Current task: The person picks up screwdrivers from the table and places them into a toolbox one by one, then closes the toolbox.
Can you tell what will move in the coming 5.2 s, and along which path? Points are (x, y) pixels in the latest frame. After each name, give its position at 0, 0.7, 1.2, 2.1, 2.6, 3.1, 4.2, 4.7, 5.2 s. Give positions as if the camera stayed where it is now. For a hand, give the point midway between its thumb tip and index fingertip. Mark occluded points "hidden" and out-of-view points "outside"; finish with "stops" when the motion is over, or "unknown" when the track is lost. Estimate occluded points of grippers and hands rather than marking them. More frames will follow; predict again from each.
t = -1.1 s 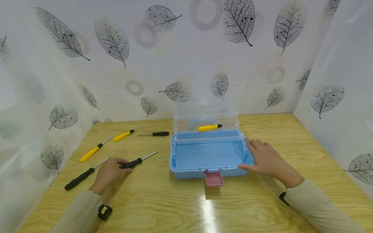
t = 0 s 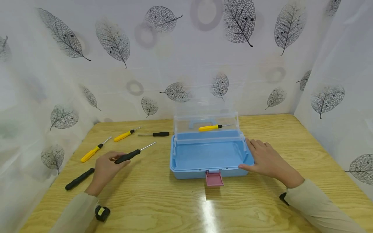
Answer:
black-handled screwdriver: (133, 154) (137, 149) (140, 145) (154, 136) (165, 129) (178, 124) (201, 123) (210, 124) (215, 125)
left hand: (128, 159) (130, 153) (134, 149) (149, 140) (159, 133) (172, 127) (195, 125) (205, 126) (210, 127)

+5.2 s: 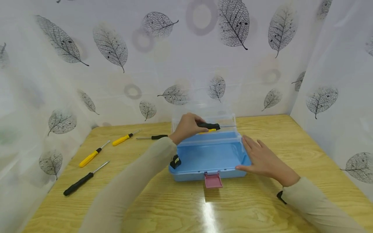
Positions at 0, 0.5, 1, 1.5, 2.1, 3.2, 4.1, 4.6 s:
black-handled screwdriver: (213, 126) (212, 129) (211, 132) stops
left hand: (207, 129) (207, 132) (206, 135) (205, 136) (204, 137) (162, 139) (127, 152) (128, 152)

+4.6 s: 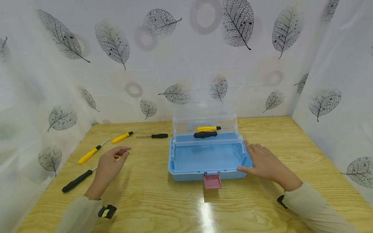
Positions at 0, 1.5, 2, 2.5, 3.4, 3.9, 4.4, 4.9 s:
left hand: (129, 151) (119, 127) (119, 129) (119, 133) (118, 134) (118, 137) (119, 138) (121, 140)

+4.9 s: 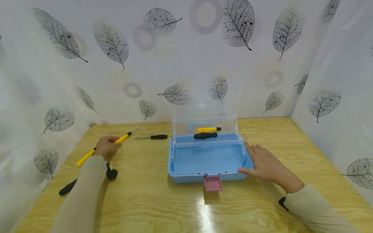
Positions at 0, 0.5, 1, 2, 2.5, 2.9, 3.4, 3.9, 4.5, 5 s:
yellow-handled screwdriver: (124, 137) (124, 137) (124, 137) (123, 137) (122, 135) (122, 132) (122, 129) (124, 127) (129, 126) (134, 126)
left hand: (120, 141) (121, 142) (120, 143) (118, 141) (116, 137) (116, 134) (116, 131) (118, 130) (122, 130) (126, 131)

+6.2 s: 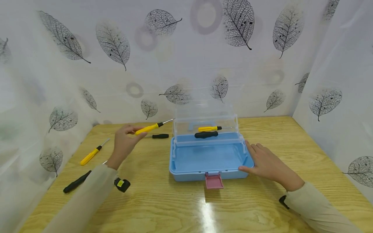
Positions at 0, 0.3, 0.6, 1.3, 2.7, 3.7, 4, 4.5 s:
yellow-handled screwdriver: (153, 127) (160, 126) (168, 126) (177, 127) (186, 129) (189, 128) stops
left hand: (145, 131) (152, 130) (160, 129) (170, 129) (180, 130) (183, 131) (184, 133) (185, 134)

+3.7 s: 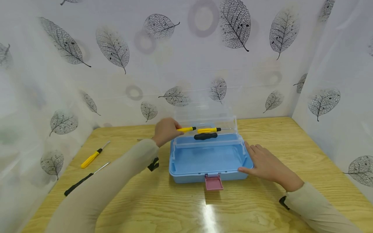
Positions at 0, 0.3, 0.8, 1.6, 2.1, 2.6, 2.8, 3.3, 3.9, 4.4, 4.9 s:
left hand: (182, 133) (183, 134) (184, 135) (185, 136) (185, 136) (184, 135) (184, 134) (180, 132) (171, 128) (163, 128) (153, 130)

